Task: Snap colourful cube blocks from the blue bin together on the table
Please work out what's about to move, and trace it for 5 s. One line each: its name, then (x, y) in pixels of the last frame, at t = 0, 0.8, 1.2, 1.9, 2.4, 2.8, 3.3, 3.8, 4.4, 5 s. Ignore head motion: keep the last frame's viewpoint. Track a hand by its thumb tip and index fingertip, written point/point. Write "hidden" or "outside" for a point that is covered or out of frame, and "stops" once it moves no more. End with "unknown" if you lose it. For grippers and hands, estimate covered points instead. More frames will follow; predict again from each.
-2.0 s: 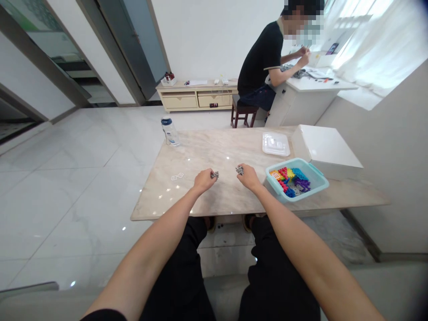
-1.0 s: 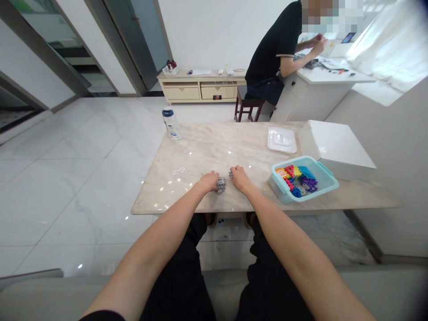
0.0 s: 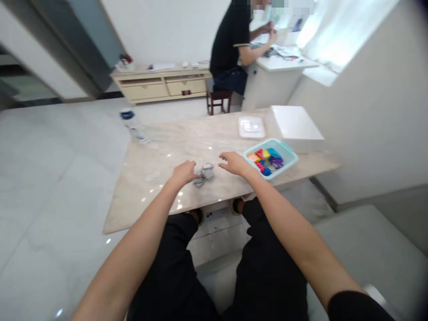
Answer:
yellow block stack: (259, 154) (259, 154) (259, 154) hidden hidden hidden (260, 158) (263, 154) (244, 147) (197, 158)
left hand: (196, 176)/(193, 167) (219, 169)/(215, 165) (217, 172)/(214, 166) (212, 177)/(210, 174) (212, 177)/(208, 176) (211, 177)/(208, 177) (211, 177)/(207, 177) (211, 177)/(207, 177) (205, 172)/(203, 168) (190, 174)/(191, 166)
right hand: (217, 165)/(216, 157) (251, 154)/(247, 156) (266, 161)/(263, 151) (260, 161)/(258, 159) (259, 163)/(259, 160) (261, 165)/(261, 160) (262, 161)/(265, 155) (261, 161)/(267, 155) (236, 153)/(239, 150) (194, 167)/(193, 156)

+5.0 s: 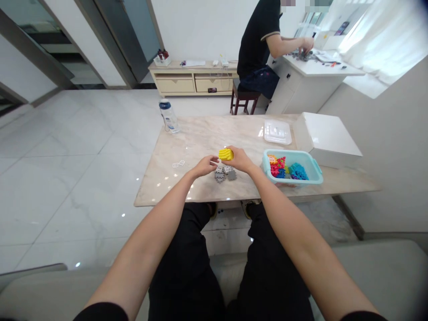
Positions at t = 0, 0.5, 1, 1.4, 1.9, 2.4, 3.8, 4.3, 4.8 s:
yellow block stack: (225, 154) (220, 157) (223, 164) (215, 162) (220, 162) (225, 161) (222, 162) stops
left hand: (218, 168)/(220, 160) (219, 151)/(222, 156) (226, 157)/(224, 166) (216, 159)/(215, 162) (215, 159)/(216, 163) (216, 163)/(215, 163) (221, 159)/(221, 162) (218, 161)/(215, 161) (214, 164)/(215, 161)
right hand: (223, 161)/(223, 151) (216, 163)/(216, 153) (218, 170)/(220, 162) (214, 170)/(216, 162) (219, 168)/(222, 160) (224, 166)/(229, 159) (218, 169)/(220, 162) (225, 169)/(226, 161) (231, 167)/(227, 160)

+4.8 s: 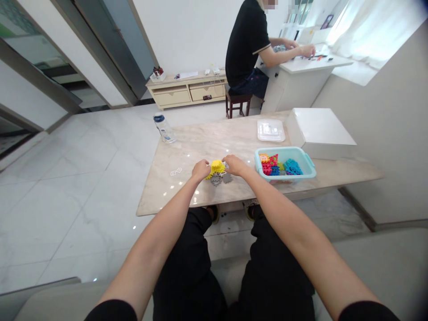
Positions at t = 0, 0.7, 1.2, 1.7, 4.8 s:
yellow block stack: (217, 168) (223, 160) stops
left hand: (210, 168)/(210, 165) (222, 162)/(222, 160) (221, 163)/(221, 161) (220, 164)/(219, 162) (222, 168)/(223, 168)
right hand: (226, 169)/(222, 163) (281, 160)/(279, 155) (274, 169)/(275, 157) (278, 161)/(277, 160) unknown

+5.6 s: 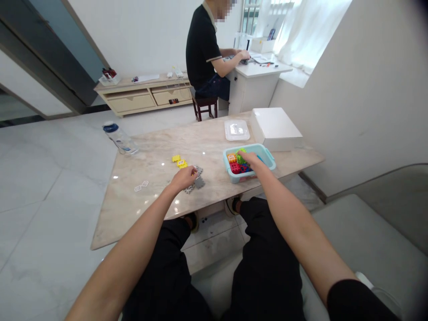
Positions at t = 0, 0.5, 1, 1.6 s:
lime green block stack: (241, 156) (250, 144) (187, 165) (182, 176)
left hand: (197, 174)/(197, 175) (180, 168)/(180, 167) (167, 178)/(168, 175) (170, 180)/(171, 176)
right hand: (237, 153)/(241, 157) (243, 144)/(247, 146) (185, 174)/(188, 161) (183, 184)/(184, 170)

